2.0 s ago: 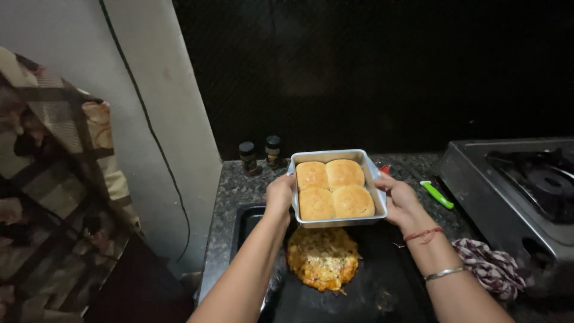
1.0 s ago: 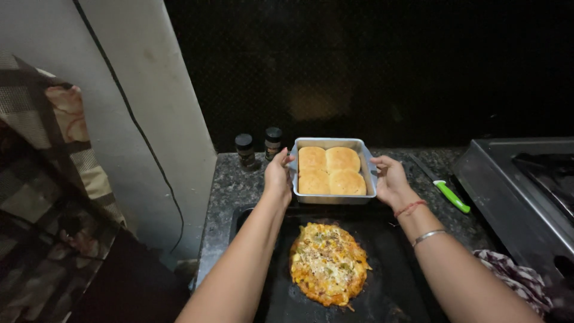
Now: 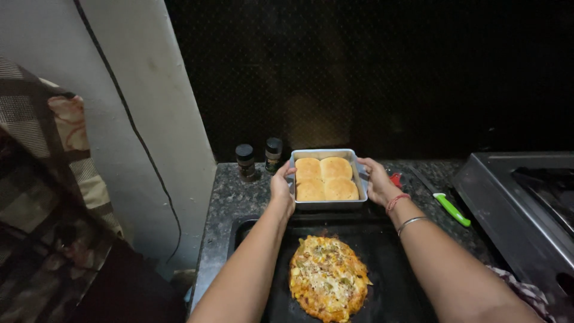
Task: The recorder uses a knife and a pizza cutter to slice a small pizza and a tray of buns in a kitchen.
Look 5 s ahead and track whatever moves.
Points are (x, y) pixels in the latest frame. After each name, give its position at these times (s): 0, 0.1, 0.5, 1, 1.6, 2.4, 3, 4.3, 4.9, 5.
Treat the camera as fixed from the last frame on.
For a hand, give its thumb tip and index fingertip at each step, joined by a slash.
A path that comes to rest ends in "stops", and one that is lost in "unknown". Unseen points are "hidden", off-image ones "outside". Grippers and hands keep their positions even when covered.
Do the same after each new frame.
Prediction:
left hand: (286, 162)/(293, 170) (287, 165)/(294, 171) (290, 165)/(297, 170) (295, 166)/(300, 166) (290, 168)/(295, 165) (292, 243)/(303, 232) (294, 236)/(306, 225) (342, 174)/(350, 175) (387, 175)/(396, 183) (391, 176)/(398, 188)
right hand: (360, 158)/(348, 164) (359, 159)/(346, 166) (357, 159)/(348, 167) (353, 161)/(346, 167) (345, 168)/(350, 156) (377, 252)/(358, 243) (382, 242)/(361, 233) (391, 177)/(379, 183) (412, 177)/(411, 180) (414, 182)/(414, 188)

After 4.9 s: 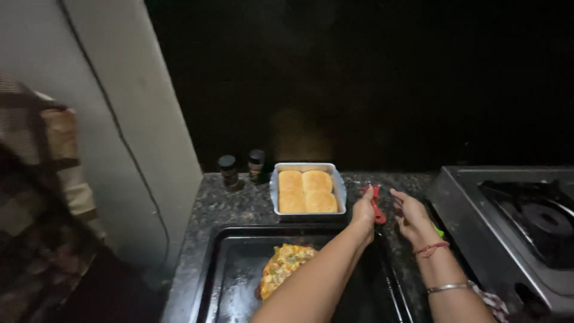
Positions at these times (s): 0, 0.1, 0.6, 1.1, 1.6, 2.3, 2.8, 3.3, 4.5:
green-handled knife: (437, 230) (429, 224) (401, 201) (406, 203) (368, 232) (345, 298) (348, 302) (355, 306) (356, 307)
left hand: (370, 189)/(379, 197) (373, 190)/(381, 202) (382, 193)/(381, 205) (380, 191)/(387, 200) (326, 195)/(334, 193) (253, 235)/(259, 226) (249, 245)/(253, 239) stops
right hand: (394, 191)/(394, 194) (397, 196)/(398, 202) (398, 206)/(410, 204) (403, 214)/(412, 205) (361, 229)/(367, 221) (357, 272)/(355, 257) (360, 281)/(355, 265) (366, 285)/(360, 268) (368, 288)/(358, 275)

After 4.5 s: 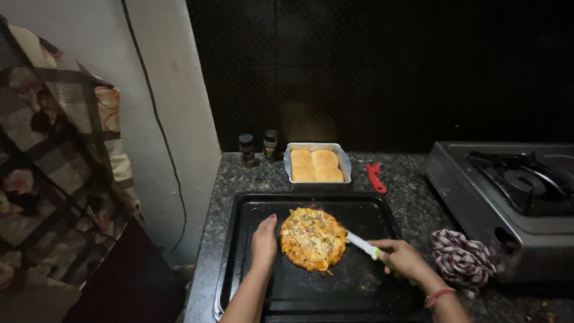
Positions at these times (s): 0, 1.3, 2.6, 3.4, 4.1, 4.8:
green-handled knife: (375, 252) (398, 278) (349, 289) (356, 285) stops
right hand: (379, 255)/(370, 245) (406, 279)/(388, 274) (357, 299)/(338, 280) (364, 299)/(345, 278) stops

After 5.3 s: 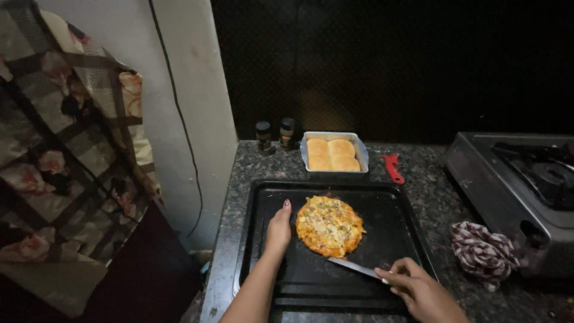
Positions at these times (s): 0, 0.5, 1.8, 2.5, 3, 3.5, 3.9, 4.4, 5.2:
green-handled knife: (384, 279) (385, 278) (378, 210) (370, 209) (367, 208) (365, 209) (361, 208) (361, 208) (366, 209)
left hand: (286, 203)/(289, 210) (286, 203)/(289, 209) (286, 203)/(289, 210) (297, 187)/(299, 199) (295, 186)/(299, 200) (294, 184)/(298, 201) (294, 184)/(298, 201) (291, 183)/(300, 202) (287, 182)/(299, 199)
right hand: (392, 293)/(371, 271) (398, 294)/(375, 273) (383, 212)/(376, 202) (377, 207)/(365, 202) (373, 206)/(363, 201) (372, 208)/(362, 204) (366, 206)/(357, 202) (365, 207)/(356, 203) (371, 206)/(362, 203)

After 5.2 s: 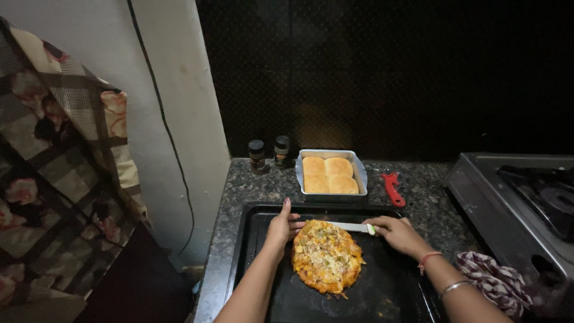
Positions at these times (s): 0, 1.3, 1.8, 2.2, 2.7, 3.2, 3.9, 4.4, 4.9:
green-handled knife: (370, 229) (383, 230) (384, 237) (389, 240) (401, 255) (389, 266) (391, 270) (430, 250) (391, 237)
left hand: (288, 201)/(300, 217) (314, 204)/(314, 219) (312, 201)/(310, 217) (304, 201)/(299, 228) (296, 207)/(288, 240) (292, 212)/(285, 240) (292, 214)/(284, 242) (287, 218)/(284, 241) (293, 211)/(291, 216)
right hand: (375, 226)/(365, 222) (391, 227)/(380, 226) (392, 232)/(382, 234) (395, 235)/(387, 237) (407, 250)/(398, 252) (394, 262)/(391, 262) (397, 266)/(394, 266) (437, 247)/(437, 250) (399, 240)/(396, 233)

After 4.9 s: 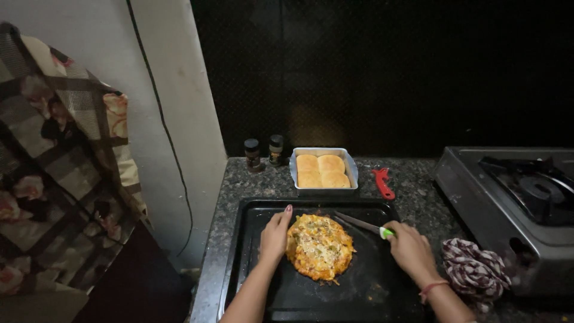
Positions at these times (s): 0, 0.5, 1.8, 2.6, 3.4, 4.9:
green-handled knife: (383, 232) (367, 220) (364, 222) (363, 224) (369, 220) (369, 227)
left hand: (289, 209)/(287, 215) (292, 199)/(296, 206) (289, 197)/(292, 205) (291, 200)/(294, 207) (289, 203)/(293, 212) (262, 213)/(278, 222)
right hand: (390, 235)/(388, 228) (374, 226)/(369, 218) (372, 230)/(368, 218) (369, 232)/(368, 217) (375, 228)/(371, 216) (363, 232)/(358, 234)

